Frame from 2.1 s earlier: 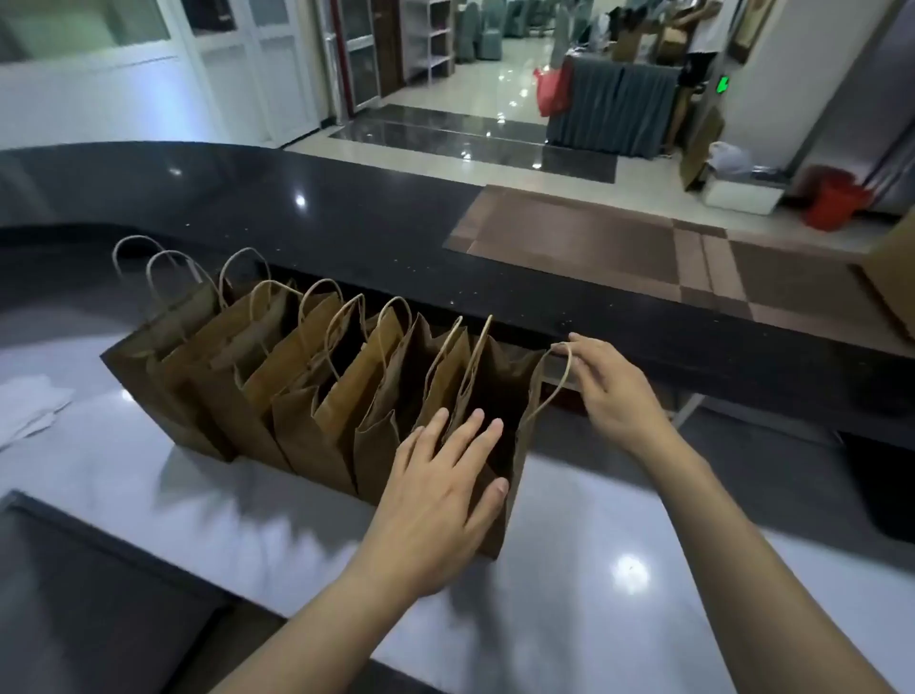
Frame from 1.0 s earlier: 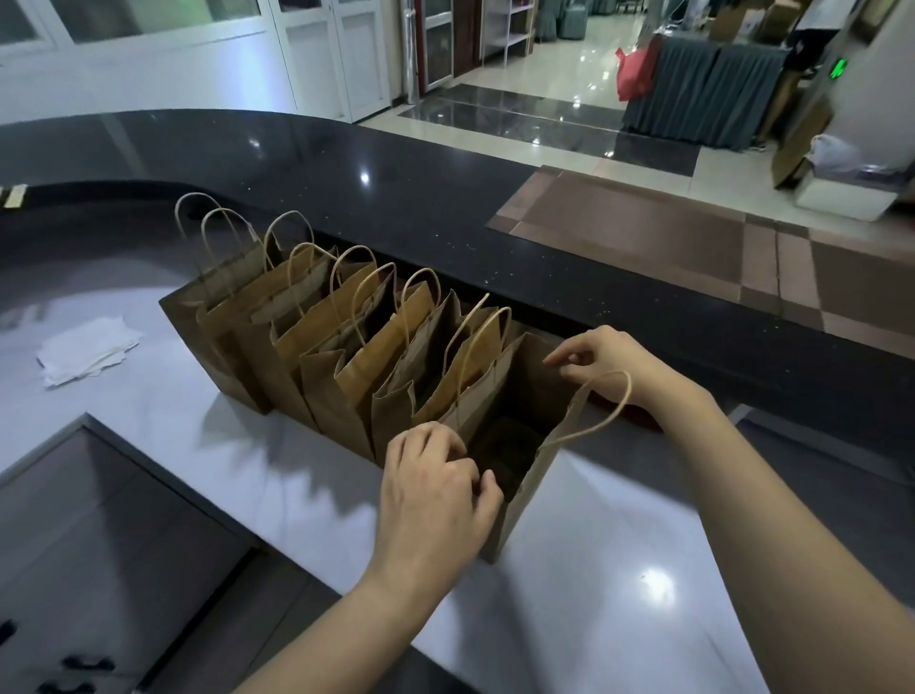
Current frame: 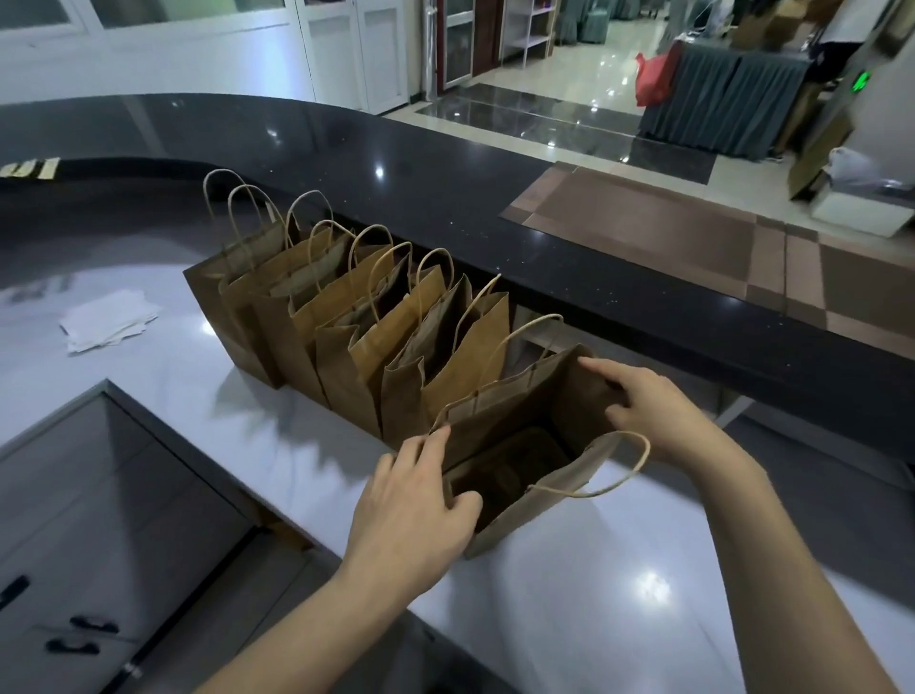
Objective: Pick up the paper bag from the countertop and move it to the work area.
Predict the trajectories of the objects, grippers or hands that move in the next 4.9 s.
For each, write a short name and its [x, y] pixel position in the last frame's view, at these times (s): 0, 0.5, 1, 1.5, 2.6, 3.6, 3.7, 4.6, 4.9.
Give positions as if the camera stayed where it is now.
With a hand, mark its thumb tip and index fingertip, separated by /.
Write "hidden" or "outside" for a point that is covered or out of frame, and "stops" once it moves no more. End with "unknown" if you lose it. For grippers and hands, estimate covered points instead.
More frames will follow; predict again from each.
brown paper bag: [522, 451] [502, 475] [399, 492] [272, 508] outside outside outside outside outside
left hand: [470, 479]/[448, 406] [431, 524]/[415, 428] [297, 532]/[279, 444] [161, 555]/[138, 468] outside outside outside outside outside
right hand: [611, 406]/[581, 356] [605, 435]/[573, 374] [504, 448]/[459, 387] [387, 444]/[338, 387] outside outside outside outside outside

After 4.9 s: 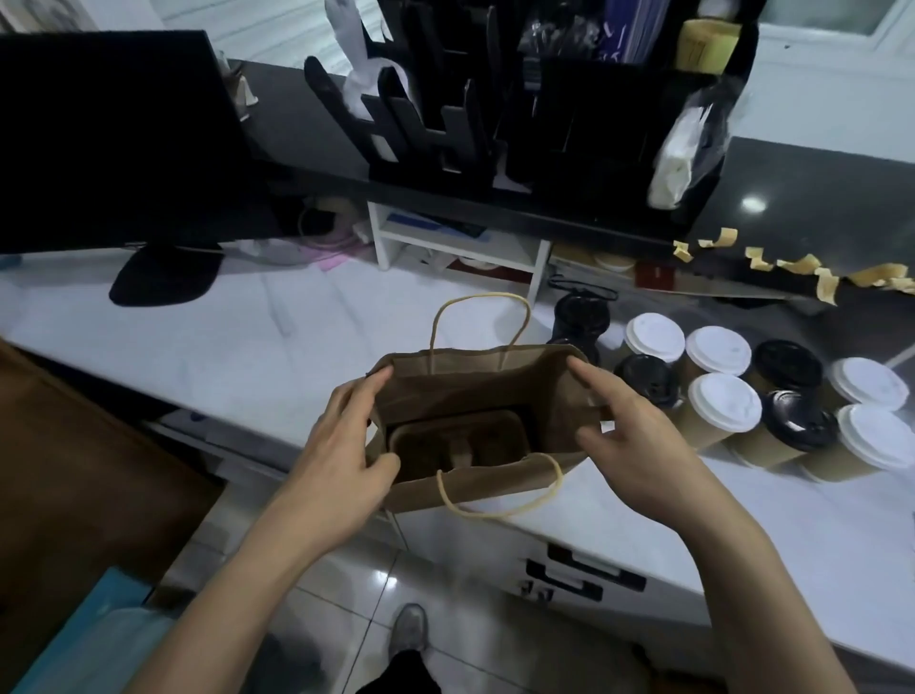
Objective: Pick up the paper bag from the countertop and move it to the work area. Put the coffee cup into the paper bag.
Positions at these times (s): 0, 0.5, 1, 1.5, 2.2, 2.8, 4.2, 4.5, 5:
brown paper bag: [478, 429] [434, 369] [444, 336] [458, 319] [447, 317] [444, 314] [438, 312] [438, 307] [441, 300]
black lidded coffee cup: [575, 352] [575, 352] [575, 352] [575, 352] [575, 352] [561, 368] [468, 276] [434, 311] [419, 342]
left hand: [388, 450]/[392, 364] [357, 369]/[372, 305] [370, 332]/[384, 277] [401, 330]/[398, 263] [395, 328]/[397, 262] [396, 327]/[394, 259] [406, 323]/[400, 247] stops
right hand: [586, 425]/[570, 353] [529, 373]/[527, 313] [530, 338]/[532, 283] [528, 316]/[532, 264] [560, 327]/[588, 309] [531, 359]/[585, 335] [447, 283]/[463, 219] [434, 319]/[420, 259] [414, 355]/[402, 313]

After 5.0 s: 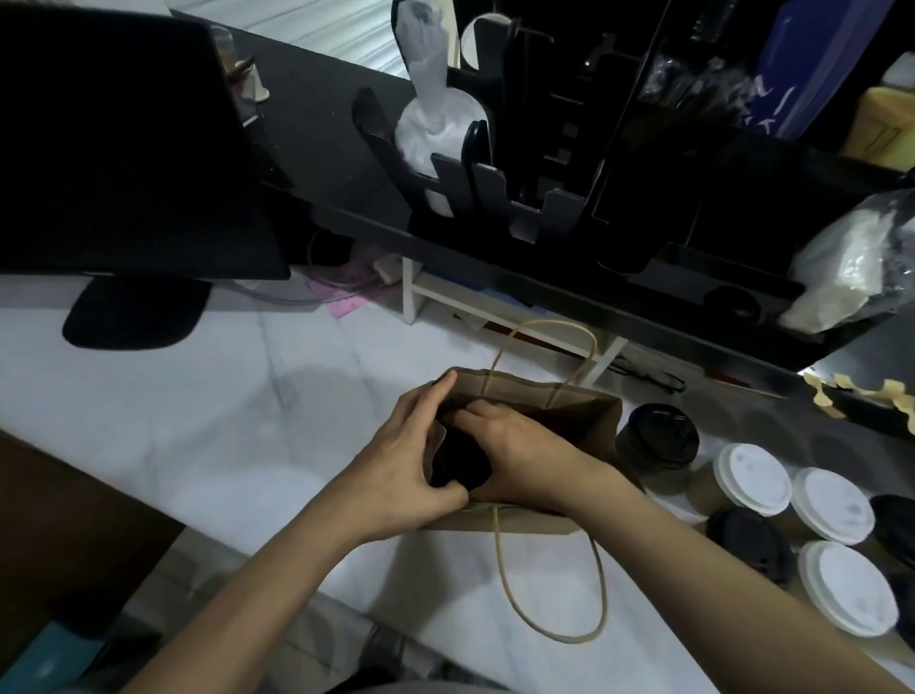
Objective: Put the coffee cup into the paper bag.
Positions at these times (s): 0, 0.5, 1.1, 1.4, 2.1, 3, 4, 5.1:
brown paper bag: [518, 458] [522, 460] [520, 465] [533, 465] [553, 461] [554, 461] [540, 469] [540, 461]
black lidded coffee cup: [460, 455] [453, 460] [486, 461] stops
black lidded coffee cup: [656, 442] [656, 442] [656, 442] [656, 442] [655, 435] [665, 419] [611, 422] [557, 448]
left hand: [462, 489]/[456, 370] [464, 488]/[456, 368] [464, 481]/[457, 369] [476, 480]/[468, 369] [483, 474]/[478, 366] stops
right hand: [461, 496]/[446, 427] [455, 488]/[437, 433] [487, 450]/[474, 412] [563, 425]/[547, 399] [655, 430]/[669, 400] [639, 430]/[682, 381] [597, 440]/[618, 352] [553, 477]/[550, 402]

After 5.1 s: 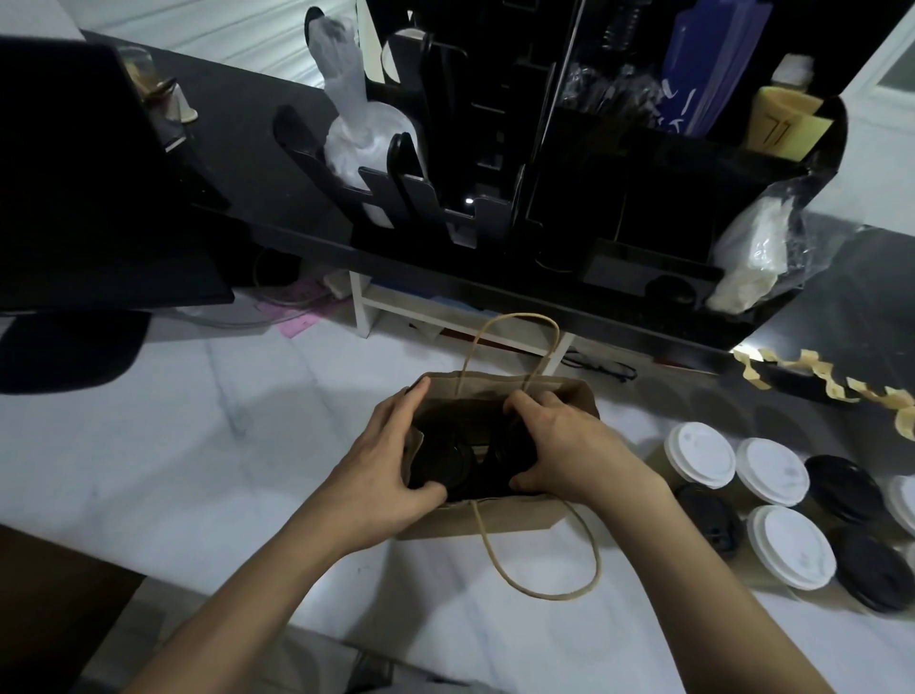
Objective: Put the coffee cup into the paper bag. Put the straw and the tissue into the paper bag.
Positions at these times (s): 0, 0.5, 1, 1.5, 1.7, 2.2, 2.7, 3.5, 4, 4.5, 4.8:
brown paper bag: [490, 461] [491, 463] [490, 463] [489, 471] [496, 475] [537, 490] [575, 490] [620, 488] stops
black lidded coffee cup: [512, 446] [507, 455] [502, 458] [520, 474] [520, 474] [520, 474] [520, 474] hidden hidden hidden hidden
left hand: [441, 486]/[430, 376] [439, 487]/[430, 375] [439, 488]/[431, 376] [440, 492]/[433, 380] [443, 488]/[443, 379] [485, 486]/[493, 382] [502, 474]/[518, 389] [592, 336]/[613, 299] [697, 173]/[712, 120] [662, 130]/[665, 85] [635, 140]/[640, 113]
right hand: [511, 475]/[503, 402] [508, 472]/[498, 414] [506, 475]/[497, 429] [534, 440]/[527, 411] [581, 453]/[584, 425] [638, 475]/[640, 443] [657, 471]/[657, 442] [720, 311]/[710, 295] [749, 159]/[735, 149] [665, 95]/[663, 70] [624, 87]/[617, 52]

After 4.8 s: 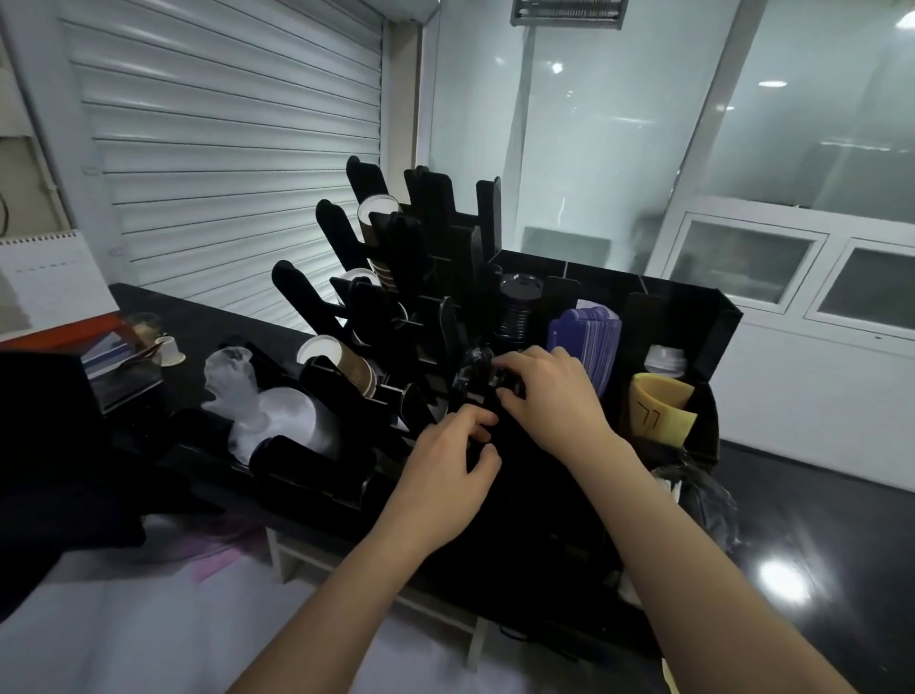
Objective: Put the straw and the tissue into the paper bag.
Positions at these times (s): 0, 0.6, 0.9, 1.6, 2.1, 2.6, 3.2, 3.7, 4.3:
wrapped dark straws: [500, 381] [510, 367] [525, 332] [547, 393] [517, 562] [571, 667] outside outside outside
left hand: [493, 442]/[500, 415] [488, 408]/[498, 398] [495, 374]/[506, 359] [527, 435]/[540, 420] [525, 597]/[532, 580] outside/[460, 682] outside outside outside
right hand: [499, 383]/[494, 354] [533, 334]/[528, 328] [577, 282]/[570, 275] [599, 341]/[602, 315] [553, 495]/[543, 481] [594, 661]/[584, 631] outside outside outside

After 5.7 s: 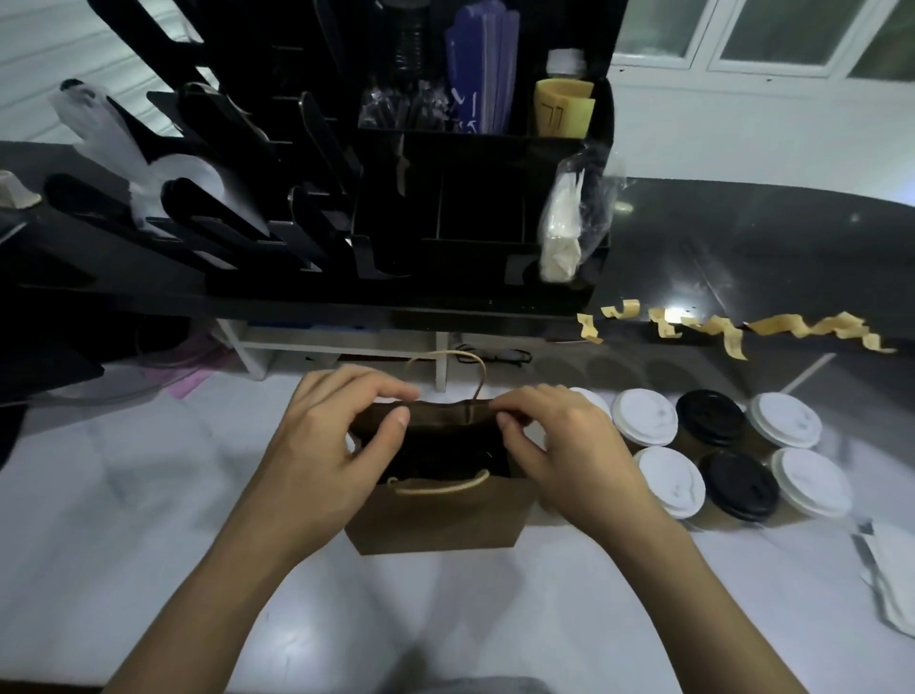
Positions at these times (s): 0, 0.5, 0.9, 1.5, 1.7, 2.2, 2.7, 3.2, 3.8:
brown paper bag: [440, 479] [479, 485] stops
white tissue: [895, 572] [895, 572] [895, 572] [895, 572] [895, 572] outside [901, 583] [889, 537] [775, 506]
left hand: [398, 411]/[411, 397] [587, 456]/[600, 439] [826, 572]/[841, 565] outside outside outside [898, 586]/[914, 589] outside [840, 505]/[844, 528]
right hand: [506, 418]/[494, 410] [649, 458]/[634, 447] [876, 587]/[856, 571] outside outside [908, 614]/outside outside outside [852, 558]/[862, 529]

